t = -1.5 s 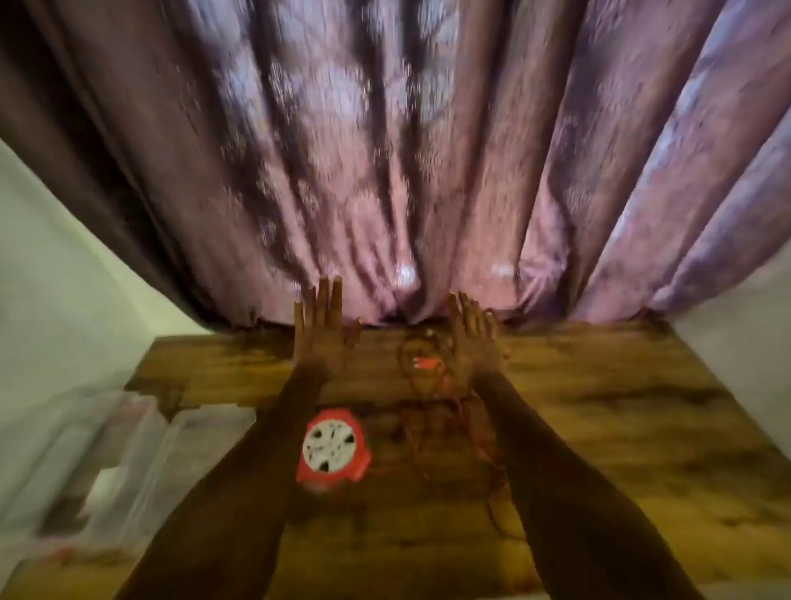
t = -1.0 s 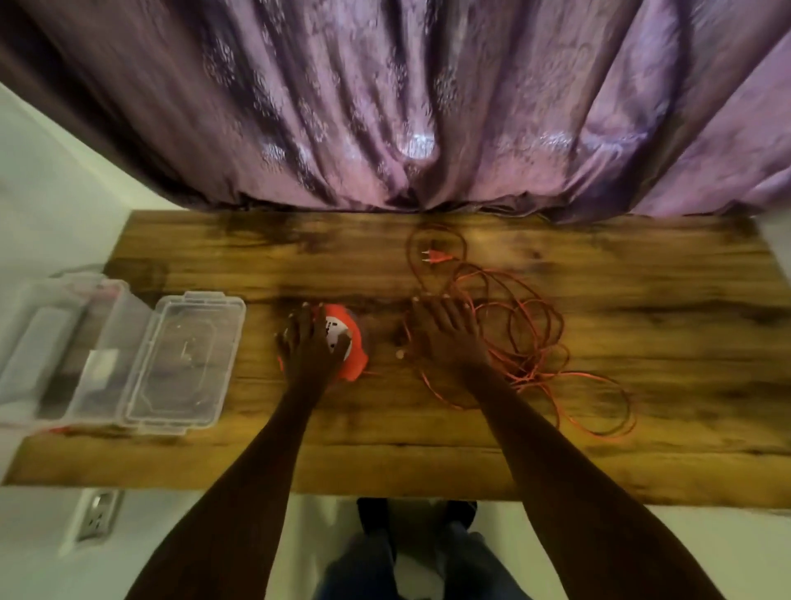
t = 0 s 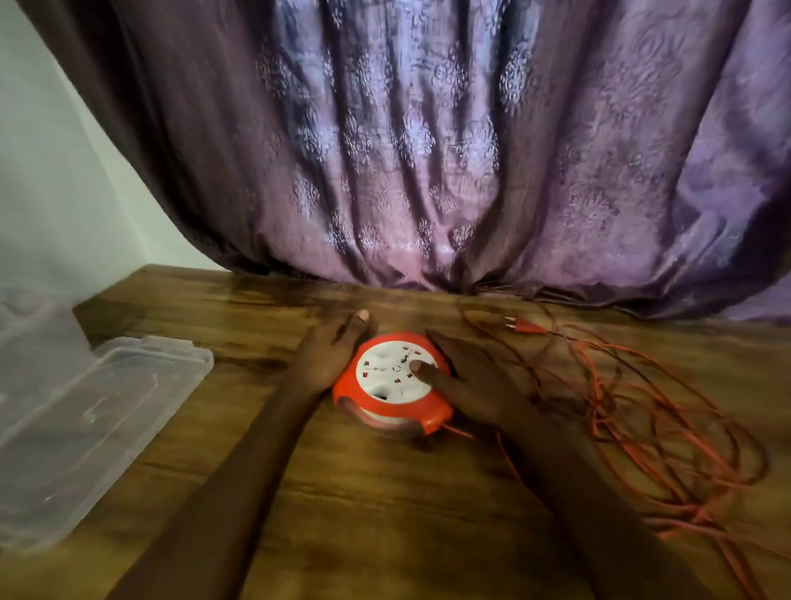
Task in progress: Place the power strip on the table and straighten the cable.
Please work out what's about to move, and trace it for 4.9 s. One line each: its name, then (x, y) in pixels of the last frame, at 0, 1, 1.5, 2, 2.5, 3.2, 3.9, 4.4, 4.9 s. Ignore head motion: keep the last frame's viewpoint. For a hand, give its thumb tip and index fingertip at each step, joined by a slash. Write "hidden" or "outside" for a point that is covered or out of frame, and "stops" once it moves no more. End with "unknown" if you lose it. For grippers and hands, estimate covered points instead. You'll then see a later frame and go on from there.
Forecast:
round orange and white power strip reel: (394, 380) (398, 365) (419, 320) (430, 362) (461, 283) (422, 331) (444, 328) (418, 323) (419, 344)
orange power cable with plug: (649, 433) (649, 433) (649, 433) (649, 433) (691, 526) hidden hidden hidden hidden
left hand: (364, 314)/(370, 323) (368, 355)/(367, 327) (386, 308)/(383, 297) (392, 317)/(396, 302) (354, 280)/(388, 289) (400, 320)/(393, 302) (423, 340)/(404, 323) (389, 316)/(385, 307) (391, 313)/(391, 305)
right hand: (414, 364)/(428, 328) (416, 418)/(462, 316) (476, 320)/(488, 295) (468, 320)/(469, 308) (475, 299)/(486, 280) (451, 351)/(436, 299) (439, 332)/(466, 283) (463, 317)/(471, 309) (447, 353)/(415, 311)

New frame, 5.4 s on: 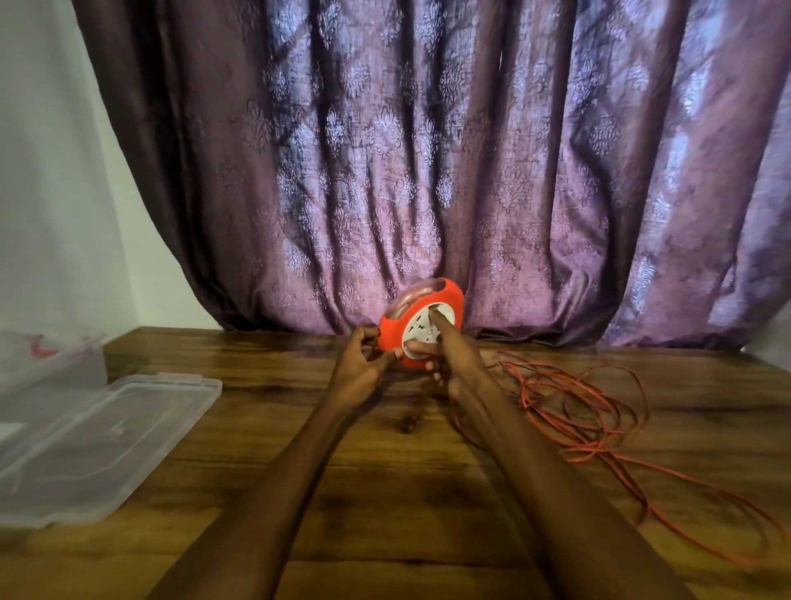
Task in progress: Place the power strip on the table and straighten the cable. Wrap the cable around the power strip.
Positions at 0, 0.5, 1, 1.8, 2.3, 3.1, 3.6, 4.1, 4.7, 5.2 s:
round orange and white power strip reel: (423, 322) (389, 342) (418, 335) (391, 341) (411, 319) (376, 301) (365, 296) (369, 305) (351, 296) (351, 300)
orange power cable with plug: (578, 417) (578, 417) (578, 417) (578, 417) (578, 417) (429, 432) (432, 421) (456, 407) (460, 415) (479, 405)
left hand: (401, 352)/(388, 339) (360, 330)/(362, 333) (398, 351)/(386, 340) (366, 327)/(365, 334) (386, 335)/(374, 322) (359, 322)/(346, 325) (346, 321)/(335, 320) (349, 326)/(338, 322) (333, 319)/(325, 318) (333, 324)/(323, 320)
right hand: (433, 312)/(421, 341) (404, 387)/(388, 346) (416, 323)/(422, 340) (413, 378)/(381, 348) (403, 339)/(417, 301) (370, 368)/(383, 371) (415, 359)/(431, 376) (479, 359)/(477, 353) (383, 392)/(383, 359) (410, 371)/(434, 344)

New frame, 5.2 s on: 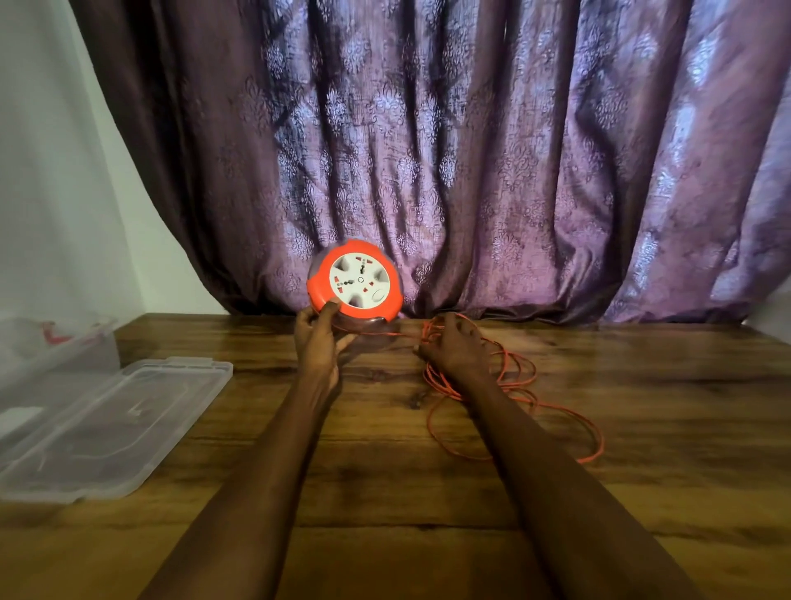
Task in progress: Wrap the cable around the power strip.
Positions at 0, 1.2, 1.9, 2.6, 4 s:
round orange and white power strip reel: (357, 281) (372, 288) (393, 301) (412, 280) (405, 294)
orange power cable with plug: (488, 377) (451, 383) stops
left hand: (340, 304)/(330, 301) (349, 304)/(343, 301) (369, 303)/(362, 302) (396, 315)/(383, 308) (385, 316)/(374, 312)
right hand: (417, 350)/(440, 323) (421, 304)/(410, 282) (406, 326)/(385, 296) (405, 296)/(427, 262) (412, 320)/(402, 281)

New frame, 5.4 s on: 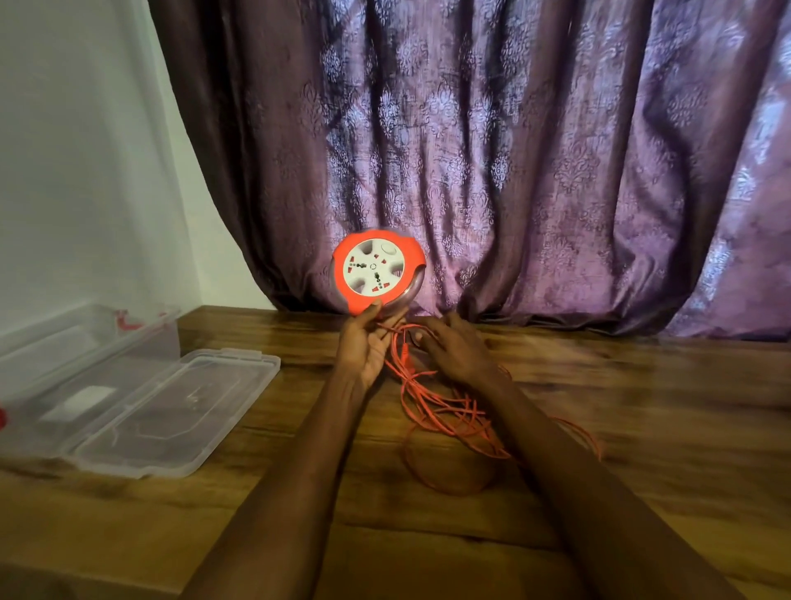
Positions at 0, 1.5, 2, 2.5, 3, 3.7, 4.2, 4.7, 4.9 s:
round orange and white power strip reel: (378, 270) (384, 291) (379, 286) (381, 278) (390, 279) (389, 293) (390, 281) (389, 268) (395, 275)
orange power cable with plug: (442, 406) (432, 416) (433, 410) (429, 411) (433, 413) (438, 425) (437, 438) (443, 406) (449, 405)
left hand: (381, 307)/(390, 304) (396, 320)/(389, 312) (390, 316)/(388, 311) (391, 313)/(389, 305) (400, 314)/(389, 298) (402, 328)/(395, 316) (402, 314)/(389, 306) (409, 304)/(393, 298) (415, 309)/(398, 302)
right hand: (419, 334)/(415, 319) (440, 351)/(431, 335) (448, 335)/(445, 343) (436, 348)/(427, 343) (434, 336)/(426, 334) (462, 357)/(435, 350) (416, 353)/(431, 369) (449, 314)/(440, 320) (464, 331)/(467, 309)

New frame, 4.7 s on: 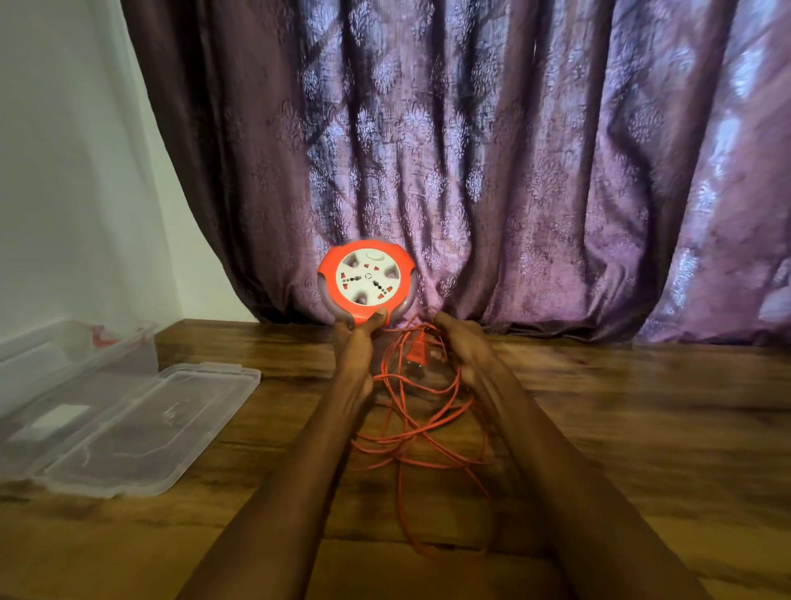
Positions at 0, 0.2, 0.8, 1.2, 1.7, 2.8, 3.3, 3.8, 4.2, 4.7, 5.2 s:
round orange and white power strip reel: (367, 280) (374, 286) (372, 289) (370, 284) (353, 294) (347, 298) (336, 300) (340, 267) (333, 280) (354, 285) (369, 288)
orange power cable with plug: (420, 414) (426, 414) (432, 416) (438, 380) (446, 369) (440, 385) (448, 380) (447, 383) (448, 382) (451, 381) (438, 403)
left hand: (388, 315)/(372, 308) (393, 319)/(377, 312) (390, 323)/(377, 313) (388, 320)/(371, 313) (369, 328)/(353, 319) (364, 330)/(346, 321) (357, 331)/(335, 319) (358, 303)/(341, 293) (353, 313)/(337, 299) (367, 319)/(353, 309) (375, 322)/(362, 315)
right hand: (427, 323)/(419, 329) (442, 340)/(444, 319) (447, 317)/(431, 309) (492, 307)/(492, 286) (513, 325)/(520, 303) (459, 376)/(451, 371) (489, 333)/(477, 323) (501, 365)/(474, 348) (484, 354)/(479, 356) (484, 345)/(476, 331) (478, 337)/(465, 326)

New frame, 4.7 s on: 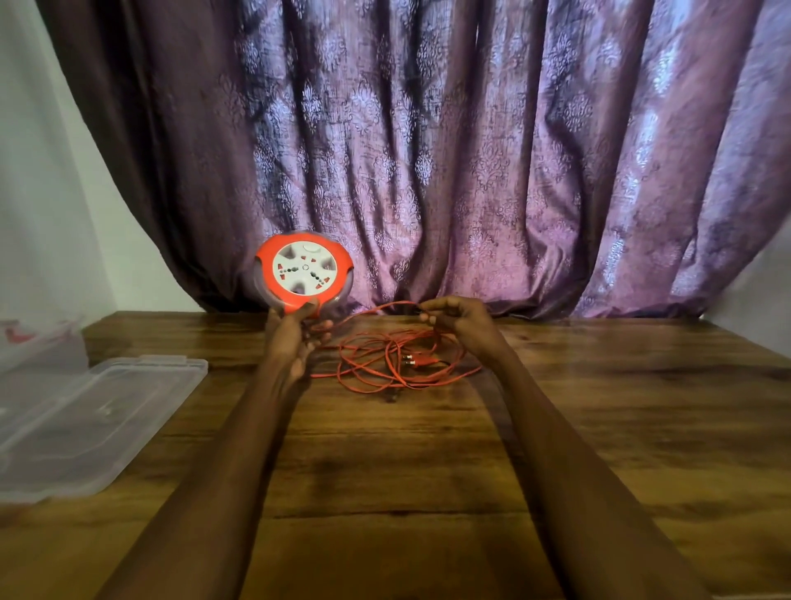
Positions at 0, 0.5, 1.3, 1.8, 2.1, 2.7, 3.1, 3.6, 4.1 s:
round orange and white power strip reel: (304, 270) (320, 272) (383, 304) (393, 290) (378, 308) (398, 293) (388, 284) (358, 275) (345, 262)
orange power cable with plug: (395, 356) (379, 375) (379, 375) (379, 375) (379, 375) (379, 375) (379, 375) (335, 373) (355, 374)
left hand: (319, 304)/(303, 295) (327, 306)/(313, 300) (362, 325)/(352, 299) (379, 318)/(362, 294) (356, 302)/(353, 292) (380, 308)/(367, 284) (369, 303)/(354, 288) (343, 294)/(324, 289) (331, 286)/(312, 279)
right hand: (434, 326)/(426, 312) (429, 318)/(416, 308) (392, 329)/(376, 296) (413, 286)/(411, 307) (396, 321)/(375, 301) (387, 294)/(411, 283) (389, 291)/(408, 284) (342, 333)/(358, 332) (399, 345)/(395, 344)

